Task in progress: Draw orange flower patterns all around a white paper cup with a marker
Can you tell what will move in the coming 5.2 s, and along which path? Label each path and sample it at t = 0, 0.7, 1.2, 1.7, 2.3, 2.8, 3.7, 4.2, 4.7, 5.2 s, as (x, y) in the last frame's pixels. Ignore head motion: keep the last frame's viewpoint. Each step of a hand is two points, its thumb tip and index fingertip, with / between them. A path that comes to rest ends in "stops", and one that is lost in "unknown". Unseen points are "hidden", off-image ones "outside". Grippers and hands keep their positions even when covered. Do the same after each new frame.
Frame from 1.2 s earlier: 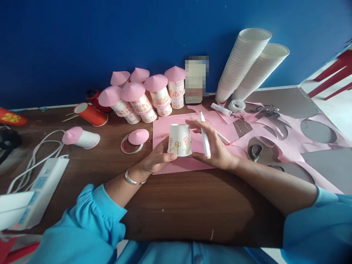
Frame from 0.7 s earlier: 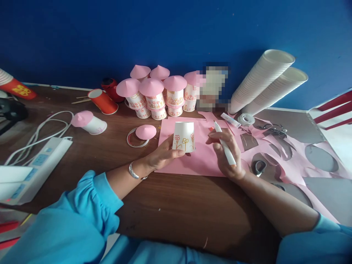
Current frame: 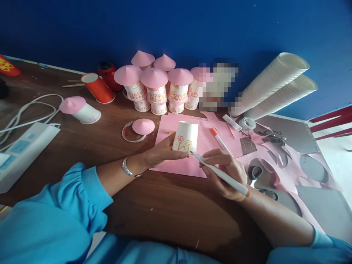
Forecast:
white paper cup with flower drawings: (186, 138) (187, 139) (187, 138) (186, 138) (186, 138) (186, 140) (190, 144) stops
white marker with orange end: (221, 175) (220, 174) (219, 173) (222, 174) (220, 174) (219, 173) (214, 145) stops
left hand: (191, 156)/(190, 142) (190, 158)/(190, 145) (189, 158)/(190, 144) (189, 157)/(189, 144) (191, 159)/(190, 143) (193, 161)/(189, 142) (186, 162)/(199, 143) (187, 163)/(198, 143) (191, 162)/(194, 137) (190, 166)/(195, 136)
right hand: (203, 167)/(204, 165) (203, 168)/(204, 165) (201, 166)/(202, 164) (204, 166)/(205, 164) (202, 167)/(203, 165) (201, 166)/(202, 164) (193, 160)/(205, 136) (194, 161)/(207, 138) (193, 157)/(204, 138) (193, 156)/(206, 135)

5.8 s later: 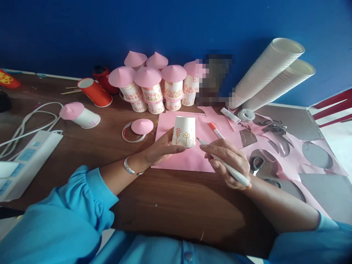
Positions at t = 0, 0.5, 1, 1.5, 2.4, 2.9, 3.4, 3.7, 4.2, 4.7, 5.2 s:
white marker with orange end: (224, 163) (218, 165) (216, 166) (217, 164) (217, 167) (217, 167) (219, 165) (219, 164) (218, 164) (219, 163) (220, 160)
left hand: (187, 149)/(190, 132) (188, 150)/(189, 133) (188, 151)/(190, 134) (188, 151)/(189, 133) (190, 152)/(189, 134) (191, 155)/(190, 133) (189, 152)/(189, 132) (189, 152)/(189, 133) (188, 152)/(189, 133) (189, 151)/(190, 134) (186, 150)/(189, 134)
right hand: (211, 162)/(200, 150) (202, 160)/(199, 158) (201, 160)/(198, 158) (201, 158)/(199, 155) (202, 160)/(198, 159) (201, 161)/(198, 160) (204, 158)/(200, 156) (203, 159)/(199, 156) (203, 158)/(199, 156) (204, 157)/(201, 154) (205, 157)/(203, 149)

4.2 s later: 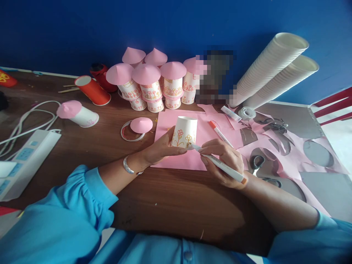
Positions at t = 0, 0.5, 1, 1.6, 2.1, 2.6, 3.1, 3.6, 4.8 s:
white paper cup with flower drawings: (185, 133) (185, 132) (184, 132) (185, 132) (185, 133) (190, 135) (192, 136) (190, 136) (182, 131)
white marker with orange end: (219, 164) (220, 163) (221, 159) (226, 156) (221, 135) (217, 136) (219, 135) (217, 136) (217, 167)
left hand: (188, 151)/(189, 132) (189, 150)/(190, 133) (186, 149)/(189, 133) (187, 150)/(190, 131) (186, 150)/(192, 133) (184, 155)/(192, 131) (185, 150)/(194, 136) (187, 153)/(192, 133) (187, 152)/(186, 133)
right hand: (204, 157)/(199, 155) (204, 156)/(201, 153) (205, 156)/(203, 148) (215, 160)/(203, 139) (195, 153)/(209, 121) (193, 152)/(205, 124) (193, 154)/(209, 120) (192, 153)/(206, 122) (202, 160)/(199, 159)

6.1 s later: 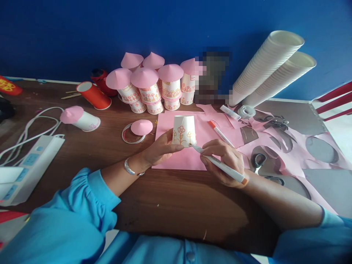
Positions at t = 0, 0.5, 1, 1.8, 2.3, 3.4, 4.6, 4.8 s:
white paper cup with flower drawings: (184, 131) (185, 133) (184, 132) (184, 132) (184, 132) (184, 132) (186, 139) (188, 139)
white marker with orange end: (219, 164) (222, 166) (220, 164) (222, 165) (221, 166) (221, 166) (215, 139) (216, 140)
left hand: (185, 146)/(190, 133) (186, 149)/(191, 135) (184, 148)/(190, 135) (183, 147)/(192, 134) (184, 148)/(191, 135) (184, 148)/(191, 134) (176, 154)/(192, 143) (179, 154)/(193, 142)
right hand: (202, 158)/(201, 157) (203, 160)/(202, 159) (203, 158)/(202, 157) (204, 159)/(203, 159) (203, 159)/(202, 158) (202, 159)/(202, 160) (191, 158)/(202, 128) (193, 157)/(203, 131)

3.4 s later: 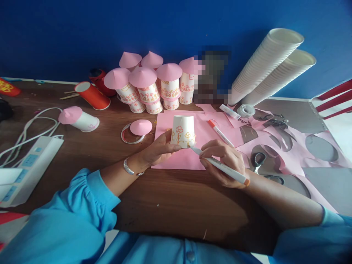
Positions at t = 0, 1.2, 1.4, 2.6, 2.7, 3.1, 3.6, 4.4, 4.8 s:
white paper cup with flower drawings: (183, 132) (185, 138) (187, 139) (183, 132) (182, 132) (184, 132) (183, 131) (186, 135) (188, 143)
white marker with orange end: (220, 166) (214, 138) (215, 139) (224, 160) (223, 170) (220, 167) (223, 169) (218, 143) (212, 146)
left hand: (183, 148)/(190, 134) (176, 154)/(191, 143) (178, 154)/(193, 142) (185, 152)/(186, 129) (185, 151)/(187, 128) (185, 150)/(190, 132) (182, 147)/(190, 133) (180, 147)/(192, 135) (188, 160)/(196, 135)
right hand: (202, 159)/(201, 159) (191, 157)/(201, 128) (193, 157)/(202, 130) (214, 168)/(200, 144) (210, 173)/(196, 155) (207, 168)/(200, 152) (203, 162)/(203, 160) (192, 156)/(204, 128) (195, 155)/(197, 129)

